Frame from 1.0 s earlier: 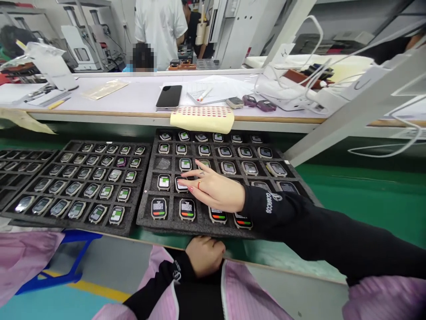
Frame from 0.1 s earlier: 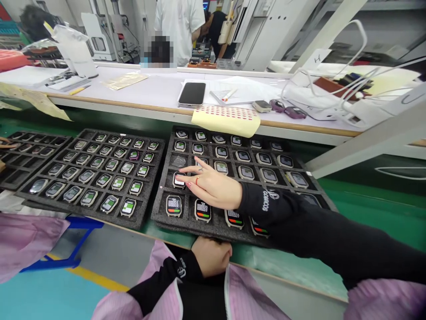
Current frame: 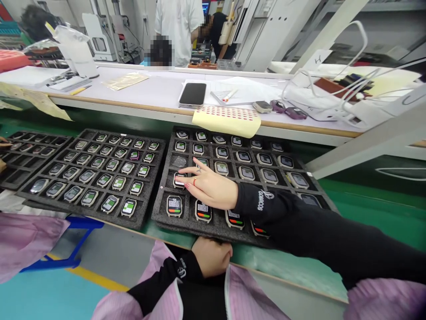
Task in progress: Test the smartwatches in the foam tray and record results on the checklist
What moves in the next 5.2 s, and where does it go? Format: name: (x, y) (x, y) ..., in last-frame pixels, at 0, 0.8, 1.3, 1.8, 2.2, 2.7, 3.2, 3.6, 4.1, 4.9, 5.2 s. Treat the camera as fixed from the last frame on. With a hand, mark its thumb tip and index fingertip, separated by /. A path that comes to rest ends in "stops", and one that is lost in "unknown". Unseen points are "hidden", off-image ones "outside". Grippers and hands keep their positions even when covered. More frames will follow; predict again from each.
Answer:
left hand: (228, 254)/(227, 255) (226, 253)/(227, 254) (225, 252)/(225, 253) (222, 251)/(225, 253) (221, 250)/(224, 252) stops
right hand: (186, 184)/(175, 183) (209, 167)/(199, 167) (223, 165)/(210, 164) (229, 170)/(215, 168) (254, 168)/(235, 167) (234, 168)/(218, 166) (251, 168)/(232, 166) (258, 170)/(239, 170) (263, 168)/(243, 168) (263, 170)/(244, 171) (260, 170)/(242, 171)

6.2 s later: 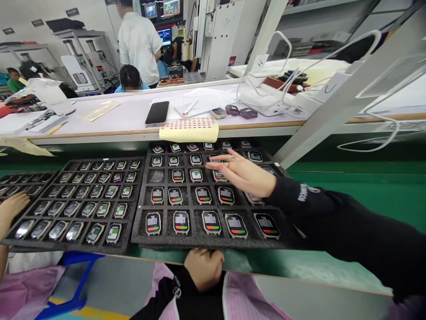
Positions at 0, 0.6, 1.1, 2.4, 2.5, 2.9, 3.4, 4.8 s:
right hand: (218, 167)/(203, 169) (217, 175)/(203, 176) (202, 179)/(190, 177) (254, 167)/(236, 169) (246, 168)/(229, 171) (205, 176)/(193, 174) (204, 176)/(193, 174) (207, 175)/(194, 171)

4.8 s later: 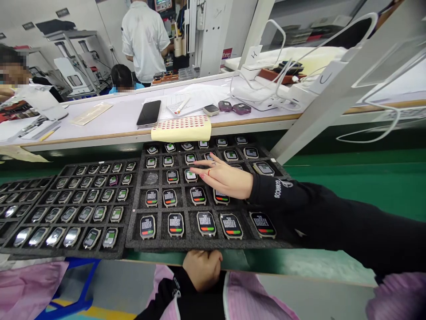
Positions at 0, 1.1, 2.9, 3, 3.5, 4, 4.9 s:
silver square smartwatch: (191, 175) (191, 175) (191, 175) (191, 175) (190, 175) (190, 175) (206, 166)

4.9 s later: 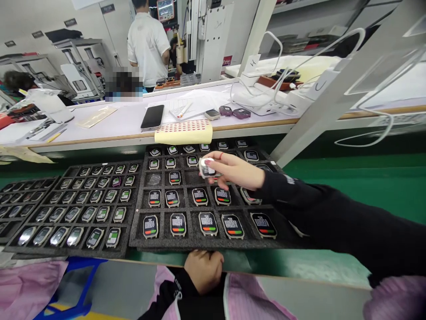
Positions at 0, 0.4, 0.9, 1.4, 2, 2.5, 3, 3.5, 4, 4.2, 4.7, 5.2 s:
silver square smartwatch: (208, 167) (241, 171) (242, 173) (241, 175) (243, 176) stops
right hand: (200, 163)/(202, 165) (236, 183)/(229, 163) (240, 176)/(230, 165) (238, 184)/(229, 166) (240, 171)/(230, 168) (238, 175)/(230, 168) (236, 181)/(230, 169) stops

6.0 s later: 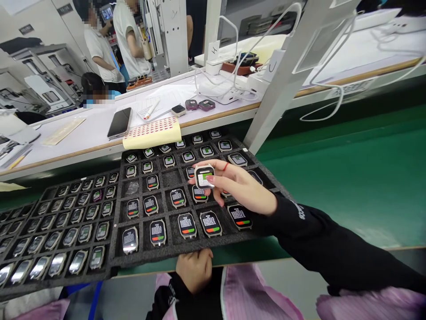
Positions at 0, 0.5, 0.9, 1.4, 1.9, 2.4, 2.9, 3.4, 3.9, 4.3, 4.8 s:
silver square smartwatch: (205, 176) (200, 181) (176, 207) (171, 214) (175, 214) (172, 212) (175, 214) (178, 210) (181, 210) stops
left hand: (201, 253)/(210, 258) (207, 275)/(220, 286) (180, 225)/(162, 192) (183, 224)/(168, 196) (189, 226)/(173, 199) (182, 227)/(166, 195) (190, 233)/(171, 198) (186, 222)/(175, 197) (188, 219)/(180, 197) stops
right hand: (200, 179)/(195, 169) (199, 173)/(191, 172) (175, 200)/(172, 197) (173, 211)/(172, 196) (177, 218)/(168, 201) (188, 216)/(171, 198) (184, 222)/(170, 206) (203, 185)/(202, 188) (181, 214)/(176, 204) stops

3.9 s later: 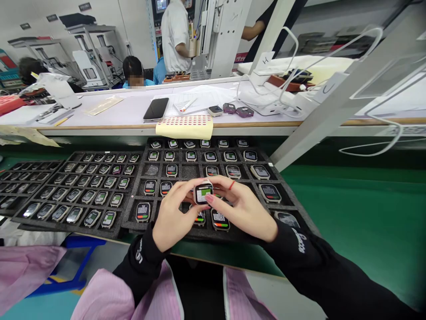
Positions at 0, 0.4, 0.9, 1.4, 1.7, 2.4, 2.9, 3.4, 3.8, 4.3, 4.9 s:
silver square smartwatch: (203, 193) (204, 193) (204, 193) (205, 193) (206, 194) (205, 192) (205, 194) (193, 190) (189, 196) (202, 194) (212, 199)
clear protective screen film: hidden hidden hidden hidden hidden hidden hidden (211, 189) (217, 189) (217, 190) (216, 199)
left hand: (205, 203)/(206, 180) (205, 204)/(208, 182) (206, 204)/(208, 181) (207, 203)/(208, 182) (204, 203)/(207, 181) (201, 203)/(208, 180) (207, 205)/(207, 181) (205, 201)/(193, 179) (199, 197)/(193, 185) (211, 205)/(201, 181) (220, 213)/(210, 184)
right hand: (204, 194)/(200, 187) (205, 194)/(199, 188) (205, 194)/(198, 187) (205, 195)/(198, 187) (203, 197)/(200, 187) (203, 198)/(199, 186) (213, 184)/(205, 175) (220, 197)/(216, 200) (227, 193)/(221, 186) (222, 190)/(220, 187) (220, 193)/(222, 197)

